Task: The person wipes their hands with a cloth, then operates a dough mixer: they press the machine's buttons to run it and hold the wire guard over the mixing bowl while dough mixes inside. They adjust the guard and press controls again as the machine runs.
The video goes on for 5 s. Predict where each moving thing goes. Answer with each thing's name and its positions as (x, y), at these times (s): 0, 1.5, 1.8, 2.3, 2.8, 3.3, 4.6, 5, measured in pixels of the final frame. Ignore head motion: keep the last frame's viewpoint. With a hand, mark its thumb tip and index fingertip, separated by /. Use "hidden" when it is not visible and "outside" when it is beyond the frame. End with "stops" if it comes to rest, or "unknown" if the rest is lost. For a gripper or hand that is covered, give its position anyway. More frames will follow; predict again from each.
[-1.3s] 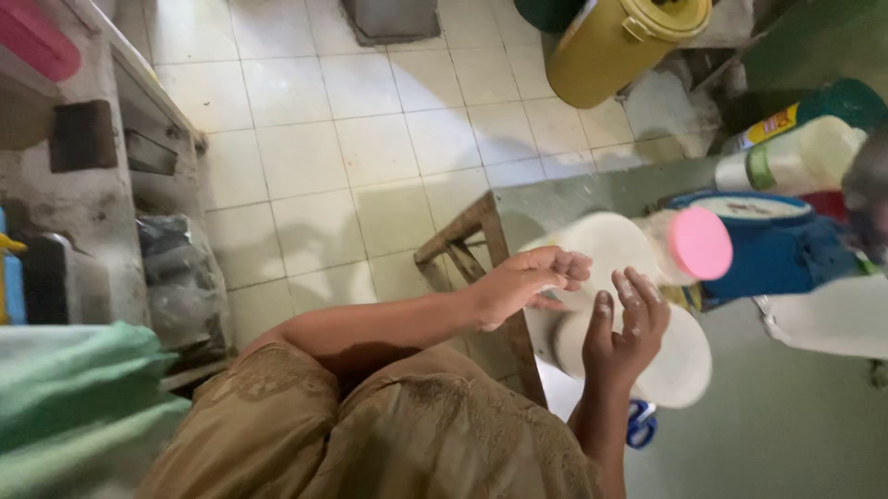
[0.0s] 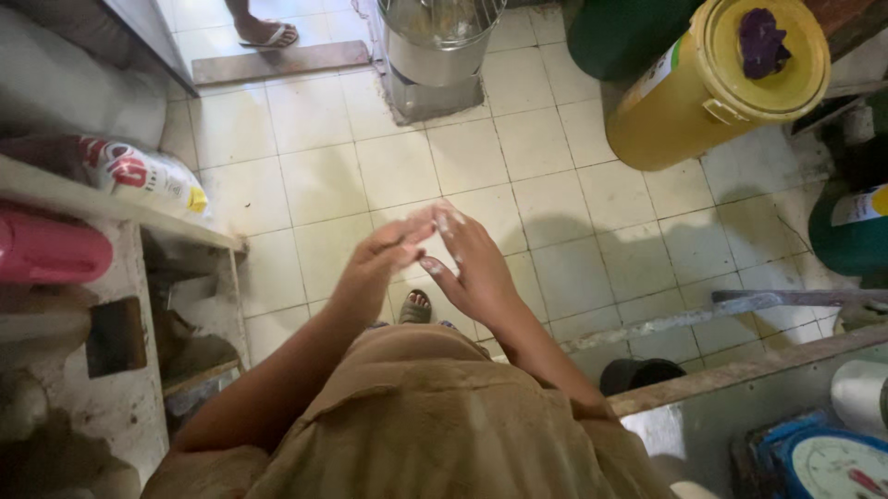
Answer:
left hand: (410, 251)/(429, 219) (531, 245)/(534, 204) (532, 236)/(539, 196) (447, 234)/(451, 192) (320, 273)/(313, 232) (422, 123)/(419, 83) outside outside
right hand: (426, 260)/(437, 211) (533, 249)/(552, 204) (537, 244)/(547, 201) (459, 238)/(464, 200) (334, 279)/(327, 238) (432, 126)/(430, 97) outside outside

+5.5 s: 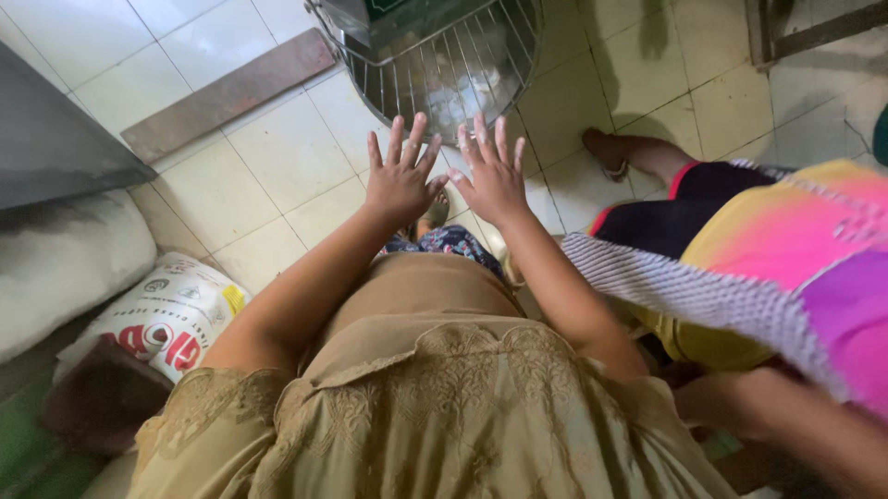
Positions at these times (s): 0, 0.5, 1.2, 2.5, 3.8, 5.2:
left hand: (450, 176)/(439, 133) (476, 132)/(457, 81) (524, 79)/(472, 61) (477, 121)/(449, 78) (473, 79)/(431, 41) (455, 71)/(412, 39)
right hand: (451, 172)/(462, 126) (474, 129)/(482, 76) (526, 83)/(501, 34) (482, 89)/(478, 30) (479, 78)/(484, 24) (493, 40)/outside

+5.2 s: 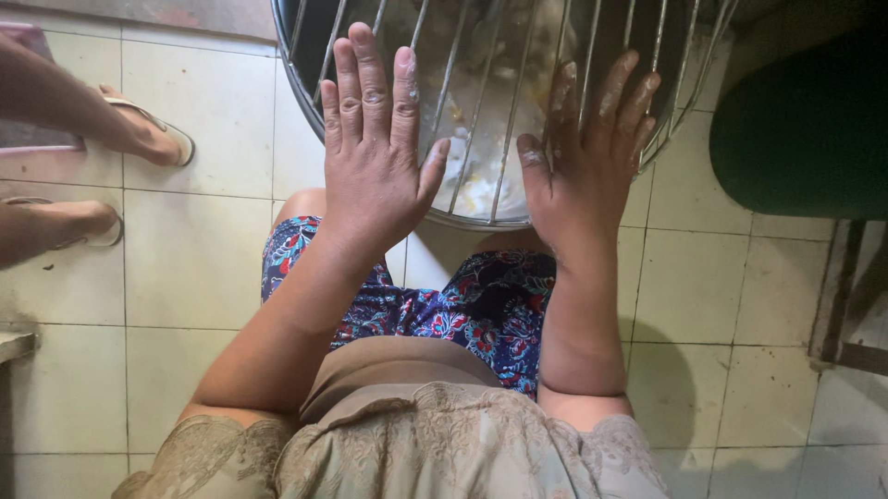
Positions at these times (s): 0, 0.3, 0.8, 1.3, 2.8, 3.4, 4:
left hand: (444, 144)/(398, 51) (447, 138)/(400, 47) (461, 118)/(402, 33) (454, 120)/(404, 38) (448, 127)/(443, 47) (451, 126)/(443, 48) (457, 129)/(451, 46)
right hand: (521, 136)/(563, 67) (520, 134)/(561, 67) (519, 136)/(556, 70) (520, 137)/(556, 70) (529, 144)/(561, 76) (530, 144)/(562, 74) (521, 121)/(578, 52)

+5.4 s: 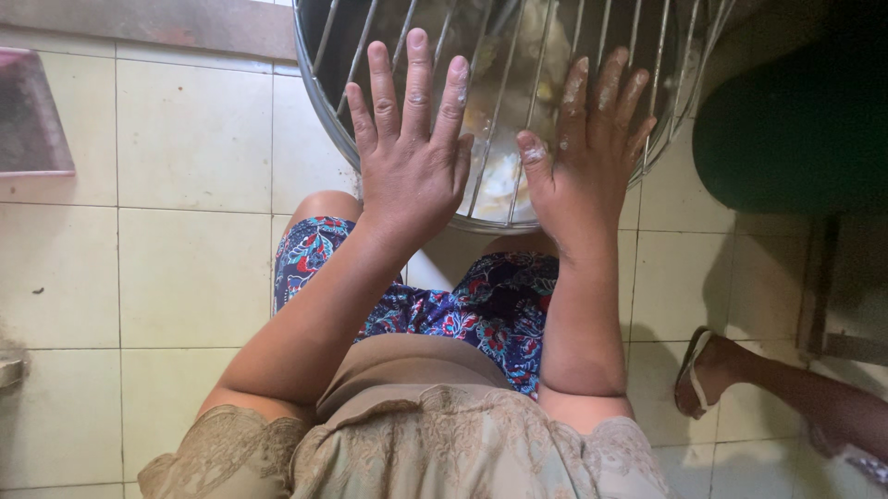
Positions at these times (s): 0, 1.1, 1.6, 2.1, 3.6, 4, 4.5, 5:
right hand: (514, 135)/(576, 63) (508, 137)/(568, 65) (511, 138)/(573, 67) (514, 135)/(577, 67) (728, 127)/(730, 60) (499, 168)/(552, 95) (500, 175)/(553, 104) (503, 175)/(555, 106)

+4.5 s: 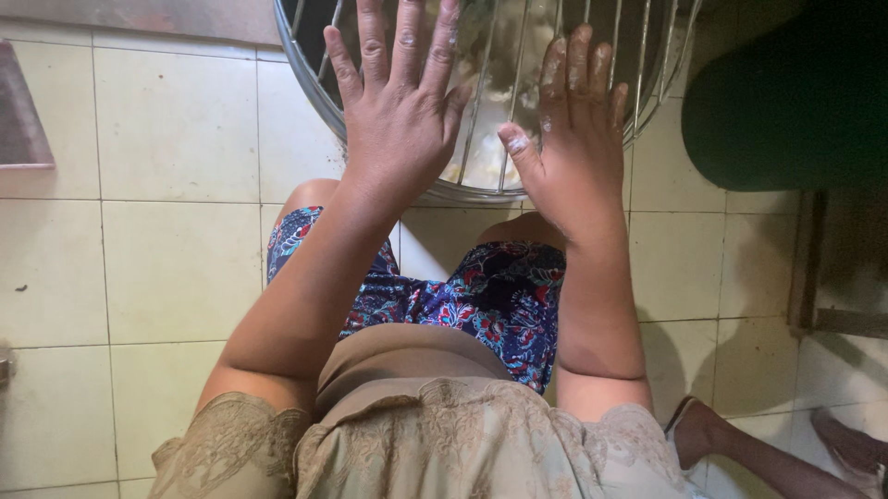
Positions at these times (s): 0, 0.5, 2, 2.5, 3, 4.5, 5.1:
left hand: (468, 84)/outside (471, 86)/(451, 4) (460, 99)/(438, 15) (460, 98)/(437, 16) (458, 97)/(434, 15) (455, 104)/(442, 16) (451, 125)/(435, 62)
right hand: (500, 132)/(556, 45) (502, 131)/(558, 48) (491, 141)/(544, 66) (488, 139)/(542, 67) (488, 140)/(541, 65) (493, 140)/(545, 70) (494, 143)/(543, 97)

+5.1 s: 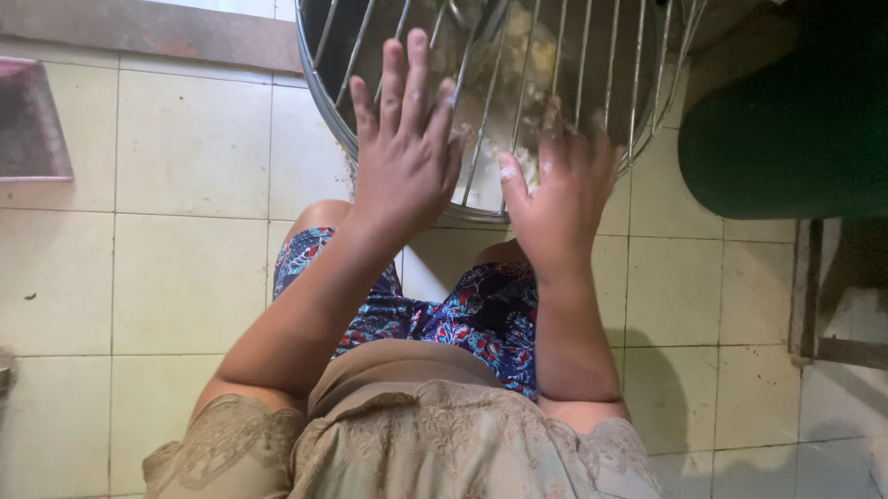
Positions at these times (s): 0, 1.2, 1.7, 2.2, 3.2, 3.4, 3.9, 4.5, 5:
metal wire mixer guard: (499, 91) hidden hidden hidden (480, 132) (477, 108) (466, 117) stops
right hand: (499, 163)/(548, 118) outside unknown

